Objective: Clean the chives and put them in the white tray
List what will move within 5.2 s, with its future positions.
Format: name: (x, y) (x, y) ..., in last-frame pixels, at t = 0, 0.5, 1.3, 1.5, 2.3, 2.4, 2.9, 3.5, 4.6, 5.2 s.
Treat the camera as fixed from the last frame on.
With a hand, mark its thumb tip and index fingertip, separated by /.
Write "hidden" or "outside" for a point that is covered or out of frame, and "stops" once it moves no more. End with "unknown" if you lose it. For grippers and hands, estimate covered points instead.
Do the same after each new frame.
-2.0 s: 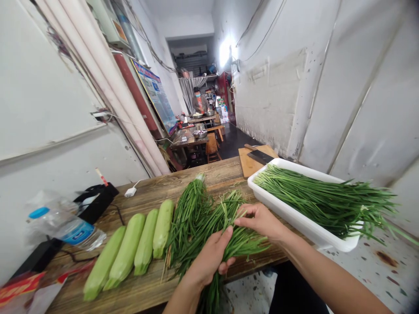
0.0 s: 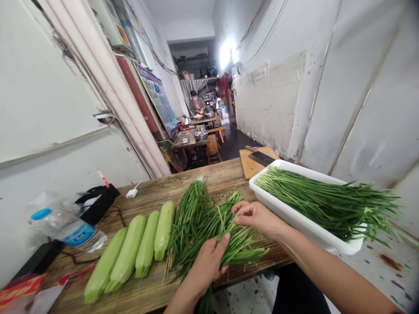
bunch of green chives: (229, 252) (230, 254) (229, 254) (228, 256) (230, 257) (229, 255) (231, 255) (230, 254) (227, 249) (222, 247)
left hand: (231, 232)/(229, 249) (232, 232)/(232, 249) (232, 235)/(228, 253) (232, 236)/(228, 255) (233, 238)/(230, 257) (233, 236)/(228, 254) (236, 235)/(233, 252) (234, 236)/(231, 253) (235, 233)/(235, 247) (232, 235)/(233, 241)
right hand: (231, 222)/(240, 227) (232, 226)/(242, 226) (236, 204)/(242, 212) (242, 198)/(246, 210) (247, 190)/(258, 207) (246, 197)/(258, 208) (236, 223)/(238, 225) (245, 218)/(249, 219) (231, 230)/(229, 221) (231, 228)/(234, 232)

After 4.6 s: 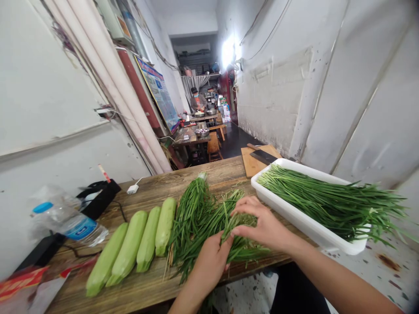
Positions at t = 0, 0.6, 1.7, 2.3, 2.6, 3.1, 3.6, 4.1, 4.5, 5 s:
bunch of green chives: (229, 246) (224, 244) (211, 250) (211, 248) (210, 247) (207, 255) (200, 255) (209, 259) (206, 259) (209, 259)
left hand: (237, 231)/(237, 244) (234, 233)/(235, 238) (225, 238)/(223, 227) (222, 240)/(220, 225) (224, 241)/(222, 219) (222, 247)/(223, 223) (212, 246)/(216, 220) (220, 257)/(230, 226) (217, 256)/(226, 225) (222, 258)/(231, 228)
right hand: (233, 228)/(232, 219) (234, 225)/(237, 230) (229, 232)/(232, 239) (237, 216)/(238, 207) (233, 214)/(237, 216) (239, 216)/(241, 226) (259, 202)/(261, 213) (241, 223)/(238, 226) (247, 200)/(250, 208) (247, 222)/(243, 226)

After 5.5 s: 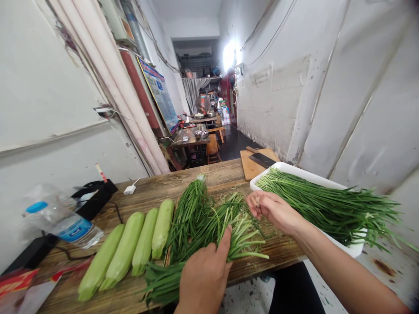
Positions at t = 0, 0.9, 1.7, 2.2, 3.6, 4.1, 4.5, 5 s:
bunch of green chives: (207, 261) (255, 218) (379, 163) (361, 162) (327, 190) (325, 192) (322, 193) (322, 193)
left hand: (218, 259)/(229, 228) (257, 196)/(264, 227) (280, 259)/(280, 239) (269, 229)/(277, 224) (321, 207)/(328, 190) (324, 200)/(329, 191) (322, 200)/(328, 193) (321, 200)/(328, 194)
right hand: (252, 199)/(255, 210) (271, 249)/(259, 223) (375, 98)/(387, 111) (321, 149)/(326, 150) (309, 174)/(310, 176) (345, 211)/(338, 216) (329, 209)/(334, 211) (331, 207)/(326, 210)

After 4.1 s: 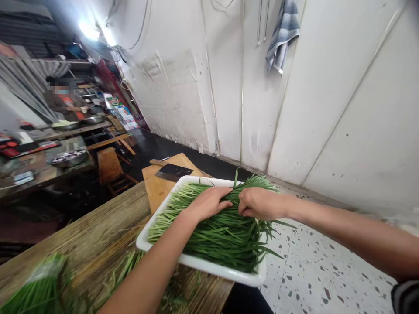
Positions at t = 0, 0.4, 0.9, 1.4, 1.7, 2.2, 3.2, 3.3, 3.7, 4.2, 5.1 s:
bunch of green chives: (126, 275) (126, 275) (126, 275) (126, 275) (126, 275) (126, 275) (126, 275) (126, 275) (134, 298) (130, 311) (125, 288)
left hand: (231, 203)/(233, 189) (231, 203)/(233, 190) (230, 203)/(234, 192) (231, 204)/(234, 193) (232, 205)/(235, 194) (231, 205)/(236, 195) outside outside outside outside outside
right hand: (246, 212)/(243, 219) (236, 213)/(241, 210) (238, 208)/(236, 211) (238, 205)/(237, 209) (240, 213)/(242, 213) (237, 205)/(235, 208) outside/(142, 311) outside (140, 309)/(130, 310) (153, 308)/(146, 307) (159, 303)/(148, 306)

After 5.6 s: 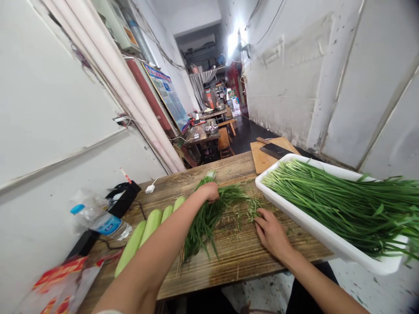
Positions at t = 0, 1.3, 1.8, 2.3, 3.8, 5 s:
bunch of green chives: (217, 201) (229, 234) (231, 226) hidden (217, 193) (213, 206)
left hand: (223, 196)/(220, 194) (226, 221)/(222, 218) (234, 183)/(231, 180) (221, 166)/(220, 164) unknown
right hand: (259, 223)/(253, 221) (228, 202)/(230, 207) (231, 206)/(232, 210) unknown

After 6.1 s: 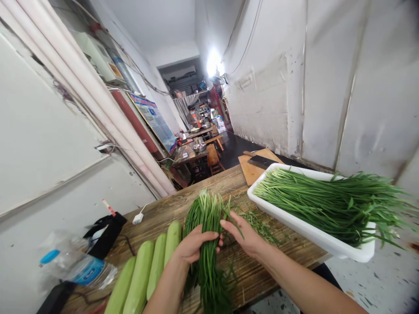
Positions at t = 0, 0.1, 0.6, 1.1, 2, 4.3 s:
bunch of green chives: (209, 247) (210, 248) (192, 215) (189, 255) hidden hidden
left hand: (221, 235)/(220, 234) (222, 232)/(221, 232) (200, 198)/(199, 200) (210, 238)/(203, 254) unknown
right hand: (223, 221)/(220, 222) (221, 217)/(219, 218) (207, 231)/(207, 212) (232, 238)/(231, 241) (244, 236)/(247, 240) (237, 209)/(246, 220)

